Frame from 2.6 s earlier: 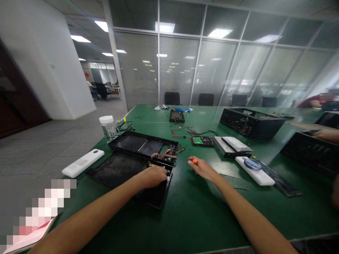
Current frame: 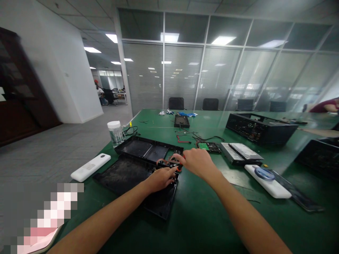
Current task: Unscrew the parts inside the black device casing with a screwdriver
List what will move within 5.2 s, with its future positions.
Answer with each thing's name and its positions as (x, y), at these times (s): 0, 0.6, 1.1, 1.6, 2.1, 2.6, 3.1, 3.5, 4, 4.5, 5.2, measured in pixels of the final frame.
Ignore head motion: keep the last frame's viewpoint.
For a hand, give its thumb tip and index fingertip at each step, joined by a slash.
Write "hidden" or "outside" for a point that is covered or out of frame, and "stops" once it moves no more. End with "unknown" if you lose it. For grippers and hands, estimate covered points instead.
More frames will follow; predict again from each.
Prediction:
orange-handled screwdriver: (180, 167) (179, 168) (180, 168) (214, 154) (180, 246) (193, 235) (183, 182) (205, 164) (188, 174) (189, 174) (197, 168)
flat black casing panel: (136, 183) (136, 183) (136, 183) (136, 183) (146, 189) (153, 192) (159, 156) stops
black casing with ribbon cables: (149, 151) (149, 151) (149, 151) (149, 151) (149, 151) (150, 152) (152, 192) (144, 186) (143, 184) stops
left hand: (173, 182)/(178, 172) (173, 182)/(178, 172) (173, 182)/(179, 171) (173, 190)/(179, 186) (155, 166)/(154, 161) (154, 166)/(159, 164) (146, 223)/(153, 225) (138, 211)/(142, 211) (164, 172)/(166, 174) (167, 174)/(168, 175) (178, 179)/(180, 182)
right hand: (177, 156)/(185, 159) (178, 157)/(182, 158) (181, 155)/(187, 158) (210, 164)/(209, 161) (184, 247)/(175, 228) (198, 234)/(195, 229) (183, 180)/(180, 170) (203, 166)/(204, 158) (187, 178)/(188, 166) (186, 177)/(186, 171) (193, 170)/(191, 172)

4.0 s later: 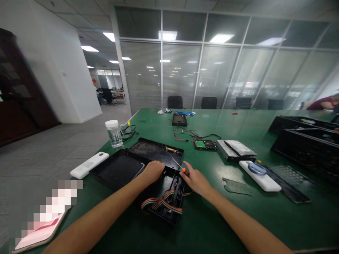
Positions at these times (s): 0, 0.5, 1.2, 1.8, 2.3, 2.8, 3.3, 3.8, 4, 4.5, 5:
orange-handled screwdriver: (184, 170) (184, 170) (192, 164) (192, 162) (196, 169) (191, 170) (180, 164) stops
left hand: (161, 168)/(162, 170) (164, 170)/(164, 171) (173, 174)/(175, 177) (176, 178)/(177, 182) stops
right hand: (182, 173)/(184, 163) (182, 173)/(181, 167) (188, 166)/(186, 168) (192, 166)/(193, 164) (205, 156)/(204, 161) (199, 161)/(199, 165) (178, 156)/(181, 156) (182, 155)/(184, 156) (183, 154)/(186, 157) (181, 154)/(183, 156) (180, 154)/(187, 160)

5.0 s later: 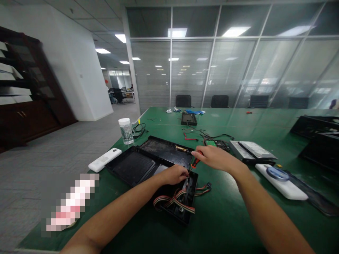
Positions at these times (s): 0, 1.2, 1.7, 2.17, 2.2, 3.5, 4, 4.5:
orange-handled screwdriver: (194, 164) outside (193, 201) hidden hidden (204, 165) (203, 162) (201, 159)
flat black casing panel: (166, 152) (166, 152) (165, 143) (154, 171) (153, 173) (148, 173) stops
black casing with ribbon cables: (152, 176) (162, 189) (159, 174) (160, 144) stops
left hand: (186, 178)/(189, 180) (171, 165)/(170, 162) (168, 157)/(168, 156) (155, 194)/(153, 195) (154, 196)/(152, 197) (180, 177)/(181, 180) (178, 180)/(178, 183) (184, 174)/(183, 175)
right hand: (194, 154)/(200, 160) (211, 247)/(208, 243) (198, 203)/(197, 199) (190, 169)/(183, 158) (190, 169)/(183, 158) (204, 166)/(202, 159) (200, 166)/(201, 155) (204, 168)/(206, 164)

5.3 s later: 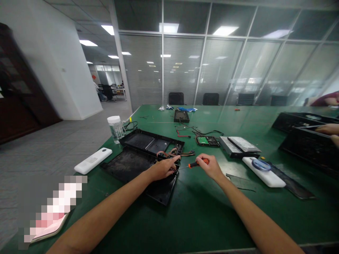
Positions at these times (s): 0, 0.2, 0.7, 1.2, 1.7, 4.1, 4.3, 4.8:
orange-handled screwdriver: (191, 165) (191, 165) (184, 162) (178, 159) (178, 160) (179, 165) (195, 164) (191, 166)
flat black casing panel: (140, 172) (140, 172) (140, 172) (140, 172) (140, 172) (160, 143) stops
black casing with ribbon cables: (152, 144) (152, 144) (152, 144) (152, 144) (152, 144) (151, 167) (145, 172) (143, 171)
left hand: (174, 173)/(181, 157) (174, 173)/(181, 157) (174, 173)/(181, 158) (173, 173)/(180, 159) (173, 173)/(179, 157) (145, 188)/(149, 190) (142, 194)/(147, 196) (153, 171)/(155, 164)
right hand: (197, 159)/(197, 163) (197, 158)/(197, 163) (186, 151)/(191, 159) (177, 149)/(183, 150) (178, 150)/(182, 152) (182, 164)/(180, 157) (202, 161)/(196, 154) (189, 169)/(185, 162)

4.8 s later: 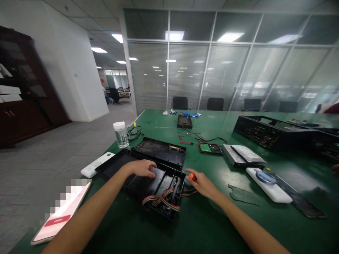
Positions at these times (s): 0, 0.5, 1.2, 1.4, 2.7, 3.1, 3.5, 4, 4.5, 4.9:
orange-handled screwdriver: (191, 176) (187, 180) (188, 176) (191, 174) (192, 171) (190, 171) (189, 172) (185, 167) (182, 165) (182, 163)
left hand: (154, 179)/(156, 172) (157, 164)/(158, 165) (166, 171)/(168, 173) (176, 171)/(178, 173) (175, 175)/(178, 175) stops
right hand: (189, 178)/(186, 171) (185, 181)/(182, 172) (186, 178)/(184, 170) (188, 176)/(186, 169) (201, 167)/(199, 167) (199, 168)/(198, 169) (199, 168)/(198, 170) (189, 162)/(191, 163) (182, 154)/(188, 159) (183, 154)/(187, 157)

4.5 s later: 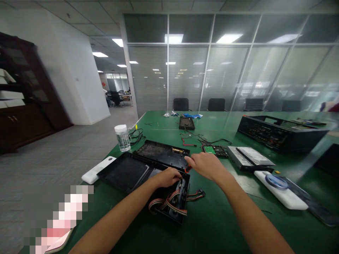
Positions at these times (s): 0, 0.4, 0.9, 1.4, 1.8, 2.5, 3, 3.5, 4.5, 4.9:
orange-handled screwdriver: (187, 170) (187, 168) (186, 169) (187, 170) (209, 156) (184, 243) outside (204, 220) (205, 180) (205, 181)
flat black casing panel: (163, 156) (163, 156) (163, 156) (163, 156) (163, 156) (163, 155) (160, 154) (154, 184) (144, 183) (144, 183)
black casing with ribbon cables: (145, 181) (145, 181) (145, 181) (145, 181) (145, 181) (147, 184) (154, 193) (155, 178) (156, 154) (156, 154)
left hand: (179, 180)/(182, 182) (179, 180)/(182, 182) (179, 180)/(182, 182) (179, 180)/(182, 182) (175, 176)/(177, 177) (165, 165)/(166, 163) (165, 165)/(167, 164) (154, 207)/(151, 210) (169, 182)/(169, 181) (167, 180)/(168, 182)
right hand: (187, 159)/(193, 164) (188, 159)/(192, 161) (188, 159)/(192, 164) (187, 161)/(194, 167) (214, 166)/(209, 163) (186, 239)/(182, 226) (202, 245)/(200, 238) unknown

